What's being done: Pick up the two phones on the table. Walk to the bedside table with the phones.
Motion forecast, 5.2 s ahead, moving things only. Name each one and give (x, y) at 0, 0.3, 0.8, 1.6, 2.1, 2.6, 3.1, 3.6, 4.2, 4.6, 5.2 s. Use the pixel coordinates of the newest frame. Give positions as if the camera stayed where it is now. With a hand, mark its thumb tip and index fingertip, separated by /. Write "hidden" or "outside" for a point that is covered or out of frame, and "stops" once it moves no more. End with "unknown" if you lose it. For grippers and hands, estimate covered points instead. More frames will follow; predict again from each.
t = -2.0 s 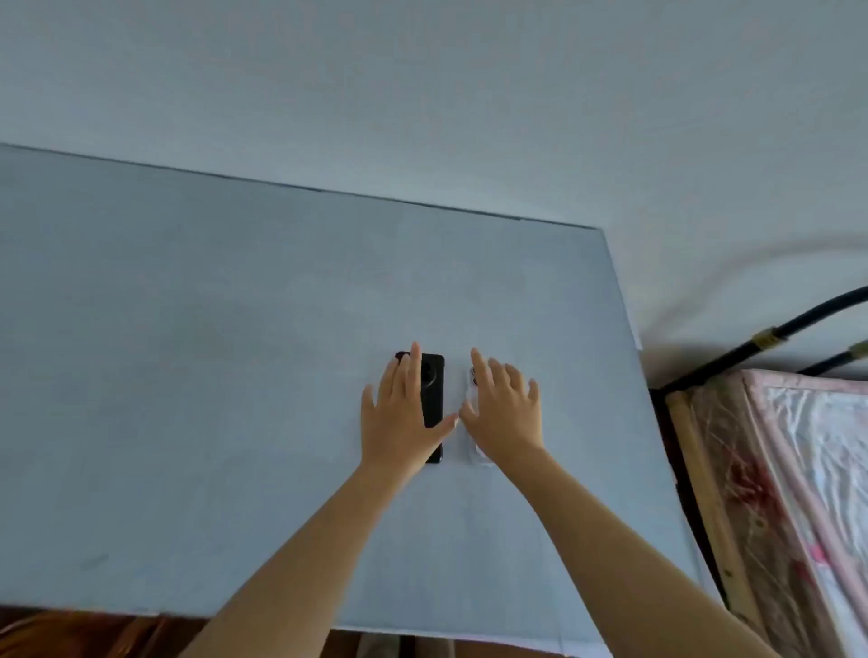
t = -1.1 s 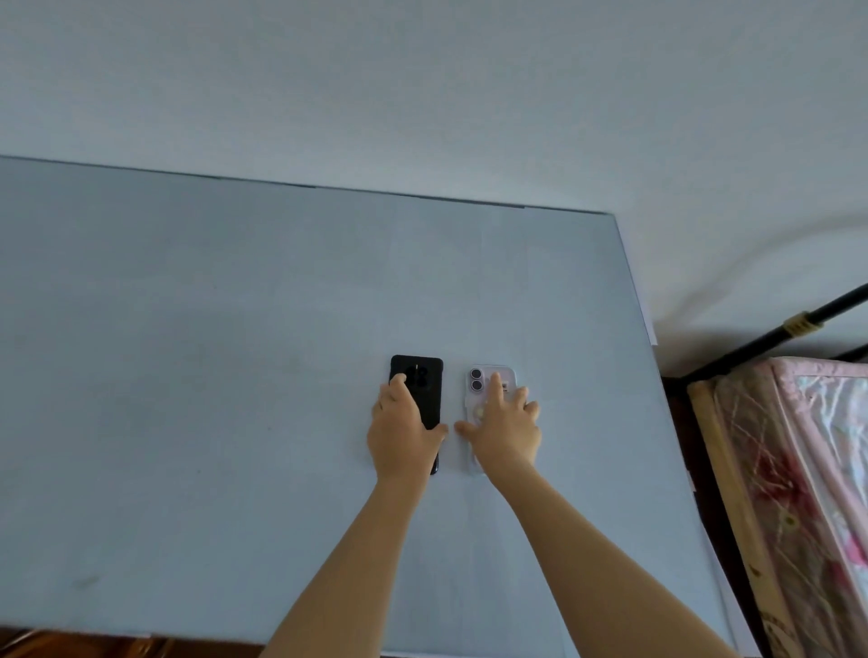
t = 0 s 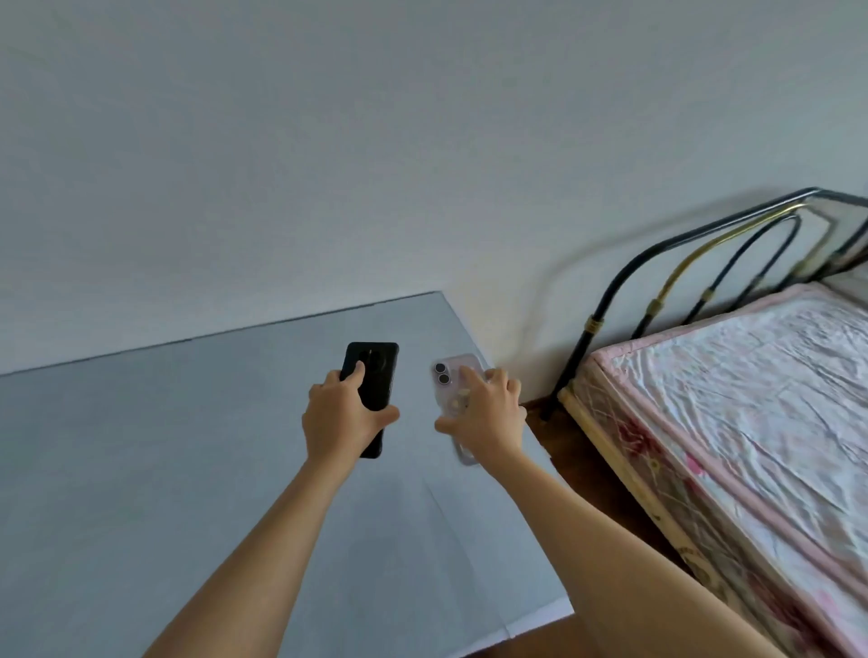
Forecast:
black phone: (366, 399) (429, 413) (706, 595) hidden hidden hidden hidden hidden hidden hidden hidden
lavender phone with flower grip: (461, 406) (521, 452) outside hidden hidden hidden hidden hidden hidden hidden hidden
left hand: (392, 409)/(361, 361) (454, 436)/(434, 370) (739, 648)/(716, 521) unknown
right hand: (441, 420)/(461, 374) (491, 464)/(529, 416) outside unknown

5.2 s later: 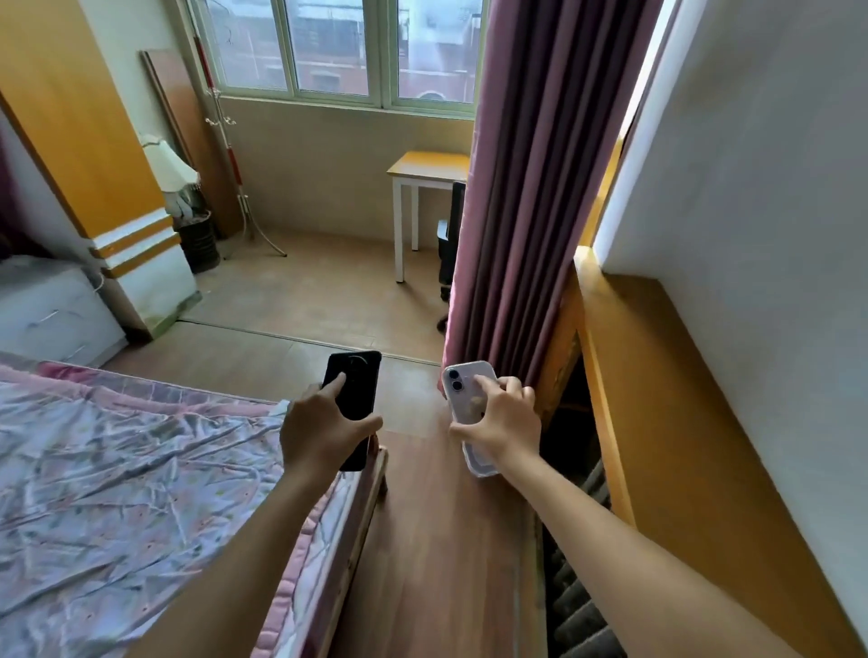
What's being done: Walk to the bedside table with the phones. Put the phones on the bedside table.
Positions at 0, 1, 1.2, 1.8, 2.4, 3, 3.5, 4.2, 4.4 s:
black phone: (349, 407) (347, 206) (317, 195) (203, 188) (103, 173) outside outside outside outside
lavender phone with flower grip: (475, 417) (404, 216) (370, 200) (249, 188) (145, 175) (48, 182) outside outside outside
left hand: (379, 421)/(350, 378) (359, 220)/(335, 208) (329, 207)/(302, 199) (214, 201)/(181, 198) (119, 188)/(82, 186) (17, 196)/outside outside outside outside
right hand: (446, 423)/(475, 377) (392, 221)/(398, 207) (362, 205)/(362, 192) (243, 194)/(238, 186) (140, 180)/(130, 171) (43, 188)/(33, 181) outside outside outside

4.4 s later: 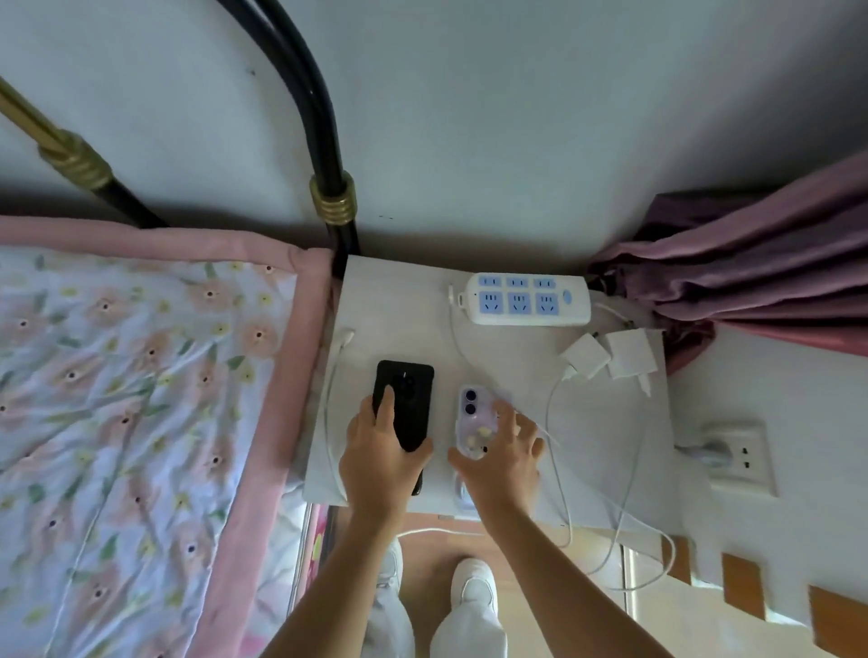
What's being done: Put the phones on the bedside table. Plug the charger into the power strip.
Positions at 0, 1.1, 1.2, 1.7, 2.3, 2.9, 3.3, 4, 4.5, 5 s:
small white charger: (585, 357) (585, 357) (575, 345) (562, 335) (511, 293) (500, 291) (487, 302) (502, 304) stops
left hand: (429, 437)/(388, 386) (498, 335)/(465, 277) (502, 321)/(477, 262) (492, 320)/(479, 265) (492, 320)/(476, 266) (494, 321)/(478, 266) (486, 320)/(477, 273) (509, 322)/(509, 285) (507, 326)/(507, 282) (504, 329)/(506, 283)
right hand: (455, 449)/(498, 404) (550, 353)/(603, 343) (557, 353)/(596, 338) (544, 338)/(567, 328) (502, 285)/(510, 279) (493, 289)/(502, 286) (486, 293)/(497, 286) (501, 314)/(504, 277) (608, 357)/(641, 328) (604, 369)/(642, 332)

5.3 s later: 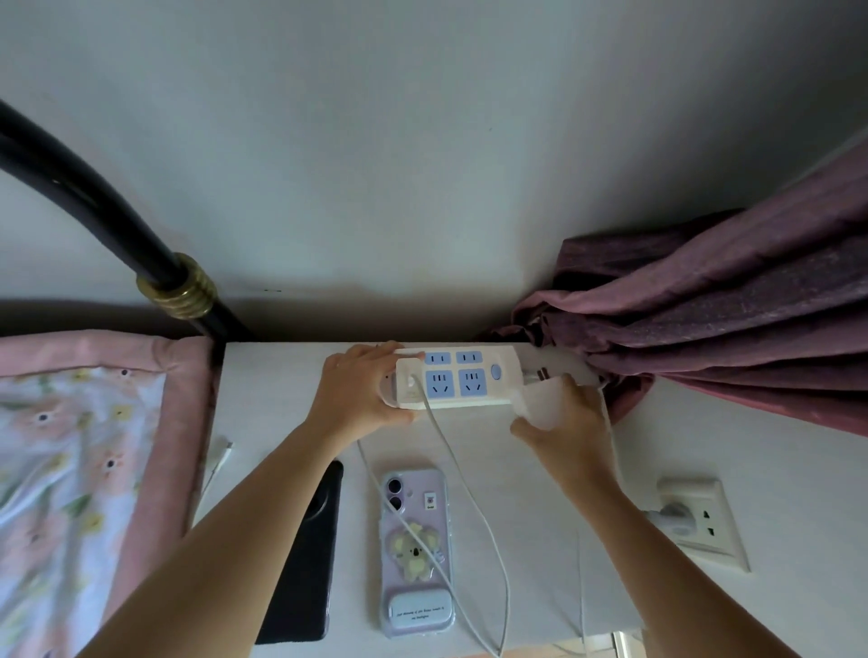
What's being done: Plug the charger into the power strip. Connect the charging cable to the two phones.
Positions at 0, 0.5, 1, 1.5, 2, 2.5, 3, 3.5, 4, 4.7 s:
black phone: (306, 549) (306, 549) (306, 549) (306, 549) (306, 549) (306, 549) (306, 549) (294, 548) (335, 528) (294, 402)
large white charger: (541, 402) (491, 365) (474, 361) (471, 361) (463, 363) (468, 364) stops
white charging cable: (415, 535) (415, 535) (415, 535) (415, 535) (415, 535) (405, 500) (364, 481) (410, 548) (419, 554) (379, 628)
left hand: (420, 413)/(418, 352) (416, 412)/(417, 348) (418, 412)/(415, 351) (418, 411)/(416, 349) (421, 416)/(411, 337) (359, 417)/(347, 416) (357, 412)/(369, 408) (335, 564)/(255, 490) (347, 537)/(314, 534) (298, 383)/(295, 378)
right hand: (515, 426)/(550, 386) (509, 401)/(493, 346) (497, 384)/(490, 350) (485, 373)/(473, 349) (484, 370)/(469, 350) (360, 334)/(345, 307) (346, 382)/(365, 368) (391, 397)/(357, 424) (379, 431)/(357, 443) (333, 492)/(305, 528)

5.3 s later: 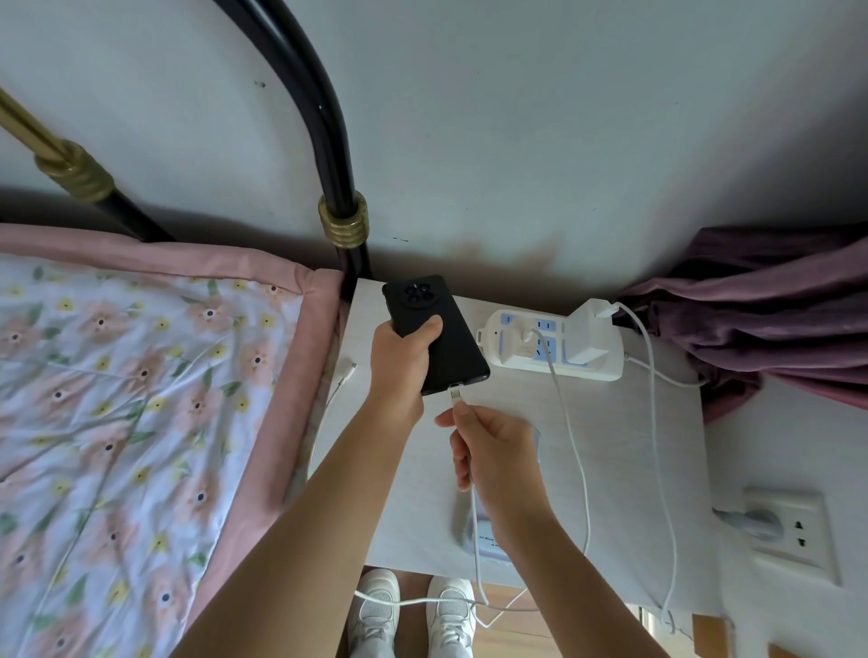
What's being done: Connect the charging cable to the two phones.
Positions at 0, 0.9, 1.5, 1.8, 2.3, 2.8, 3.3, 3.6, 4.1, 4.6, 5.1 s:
black phone: (435, 335) (441, 338) (440, 345) (442, 349) (417, 407) (421, 418) stops
lavender phone with flower grip: (481, 513) (481, 513) (481, 513) (481, 513) (481, 513) (481, 513) (481, 513) (497, 489) (494, 482) (503, 431) (504, 440)
white charging cable: (476, 536) (472, 539) (463, 544) (457, 551) (396, 548) (394, 573) stops
white charging cable: (330, 399) (330, 399) (330, 399) (330, 399) (330, 399) (330, 399) (338, 589) (337, 593) (372, 612) (452, 619) (469, 631)
left hand: (442, 320)/(429, 315) (448, 322)/(423, 318) (449, 333)/(420, 319) (454, 341)/(425, 324) (425, 404)/(413, 388) (432, 416)/(397, 400) (346, 391)/(361, 342) (352, 379)/(350, 372) (413, 409)/(428, 415) (451, 475)/(471, 488) (474, 469)/(490, 479)
right hand: (458, 405)/(433, 428) (460, 405)/(434, 428) (454, 418)/(430, 433) (453, 432)/(429, 442) (427, 484)/(422, 492) (464, 457)/(445, 445) (475, 459)/(485, 429) (461, 472)/(525, 429) (457, 470)/(523, 424) (492, 396)/(493, 407) (494, 401)/(501, 407)

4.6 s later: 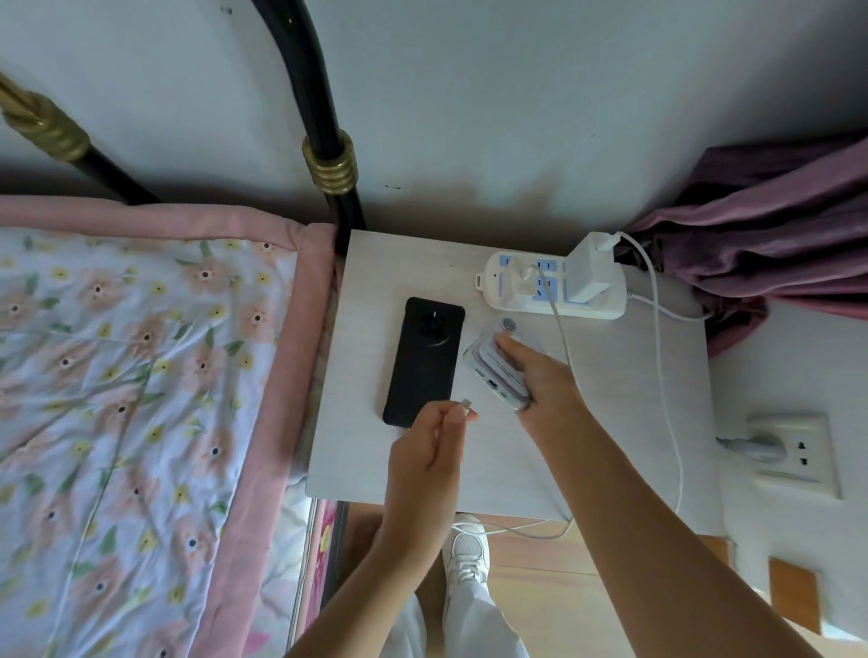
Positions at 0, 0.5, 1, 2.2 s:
lavender phone with flower grip: (505, 364) (506, 370) (513, 371) (508, 394)
white charging cable: (460, 529) (478, 539) (479, 539) (472, 501)
left hand: (455, 410)/(475, 421) (477, 403)/(494, 410) (480, 409)/(500, 424) (479, 436)/(475, 428)
right hand: (494, 336)/(495, 349) (495, 340)/(503, 347) (503, 342)/(536, 335) (490, 384)/(523, 360)

